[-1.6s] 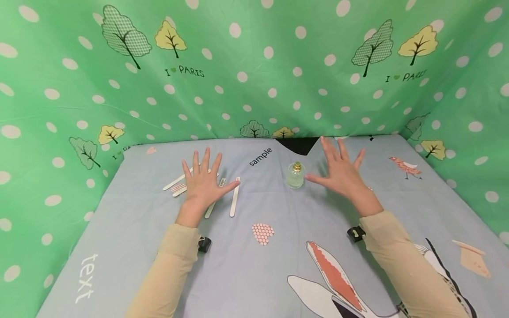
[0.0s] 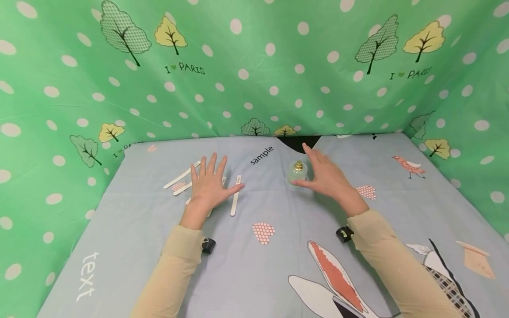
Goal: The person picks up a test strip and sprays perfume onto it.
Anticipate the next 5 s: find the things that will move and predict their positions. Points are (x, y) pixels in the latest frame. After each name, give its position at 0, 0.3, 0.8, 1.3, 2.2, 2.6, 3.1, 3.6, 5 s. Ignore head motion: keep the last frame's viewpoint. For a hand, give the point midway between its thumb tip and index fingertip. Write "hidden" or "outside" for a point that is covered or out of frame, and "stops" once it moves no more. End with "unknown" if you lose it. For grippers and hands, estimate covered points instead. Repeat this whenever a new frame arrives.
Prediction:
white paper test strip: (235, 196) (235, 196) (235, 196) (235, 196) (235, 196) (235, 196) (237, 192) (239, 191) (242, 179)

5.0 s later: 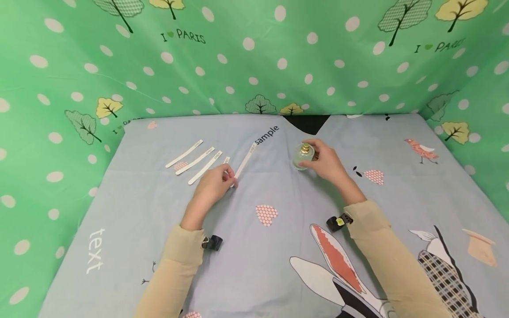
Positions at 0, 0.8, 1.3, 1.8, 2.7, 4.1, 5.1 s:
glass perfume bottle with gold nozzle: (305, 155) (309, 142) (313, 135) (311, 140) (303, 146) (312, 143) (319, 141)
white paper test strip: (245, 163) (246, 150) (244, 139) (249, 131) (258, 131) (248, 134) (233, 134)
left hand: (231, 180) (229, 167) (224, 153) (228, 143) (235, 139) (226, 142) (211, 143)
right hand: (300, 151) (305, 137) (310, 127) (306, 133) (294, 138) (303, 134) (310, 134)

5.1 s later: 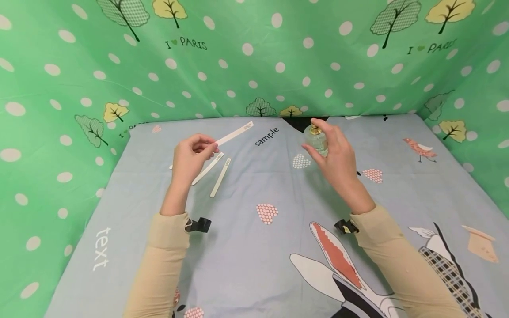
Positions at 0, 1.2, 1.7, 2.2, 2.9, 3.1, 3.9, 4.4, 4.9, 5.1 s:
glass perfume bottle with gold nozzle: (315, 140) (315, 143) (317, 143) (316, 148) (312, 149) (310, 149) stops
white paper test strip: (233, 134) (209, 132) (195, 131) (179, 137) (171, 149) (168, 150) stops
left hand: (212, 143) (190, 140) (176, 140) (158, 143) (149, 153) (141, 153) (157, 159) (167, 164) stops
right hand: (307, 133) (306, 136) (308, 138) (307, 140) (302, 144) (299, 145) (300, 145) (299, 145) stops

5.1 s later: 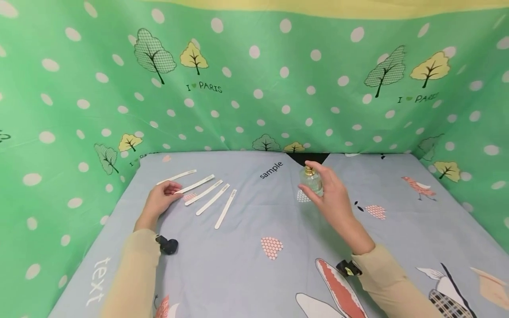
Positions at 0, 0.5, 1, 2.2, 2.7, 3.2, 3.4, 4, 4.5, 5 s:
white paper test strip: (195, 185) (193, 174) (203, 172) (234, 169) (249, 173) (259, 174) (263, 174) (268, 175) (259, 173) (234, 170)
left hand: (176, 192) (176, 181) (182, 175) (214, 172) (228, 176) (239, 178) (242, 177) (247, 178) (238, 175) (213, 173)

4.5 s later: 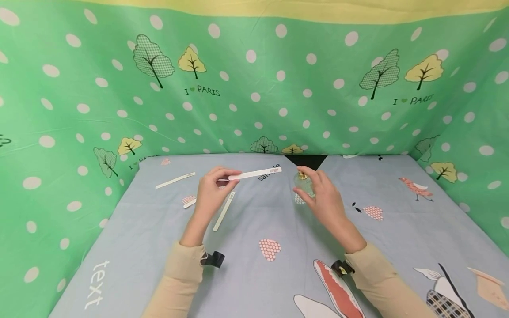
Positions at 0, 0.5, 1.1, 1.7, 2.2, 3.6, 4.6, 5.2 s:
white paper test strip: (255, 174) (232, 172) (209, 172) (196, 179) (187, 183) (179, 185) stops
white paper test strip: (195, 201) (195, 201) (195, 201) (195, 201) (195, 201) (195, 201) (195, 201) (206, 195)
left hand: (236, 177) (211, 175) (188, 176) (176, 184) (168, 189) (160, 191) (179, 198) (184, 205)

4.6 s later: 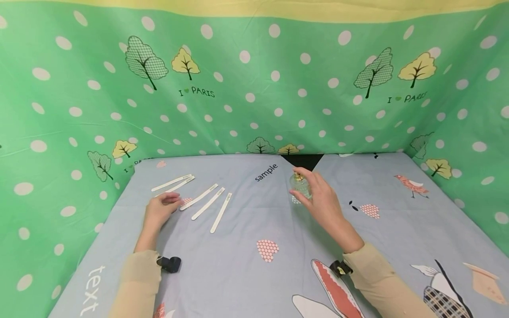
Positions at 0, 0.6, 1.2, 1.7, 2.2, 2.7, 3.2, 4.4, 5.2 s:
white paper test strip: (199, 197) (199, 197) (199, 196) (204, 185) (213, 176) (228, 172) (246, 173) (263, 177) (251, 173)
left hand: (175, 200) (180, 207) (180, 205) (183, 193) (192, 185) (207, 180) (224, 178) (241, 179) (229, 177)

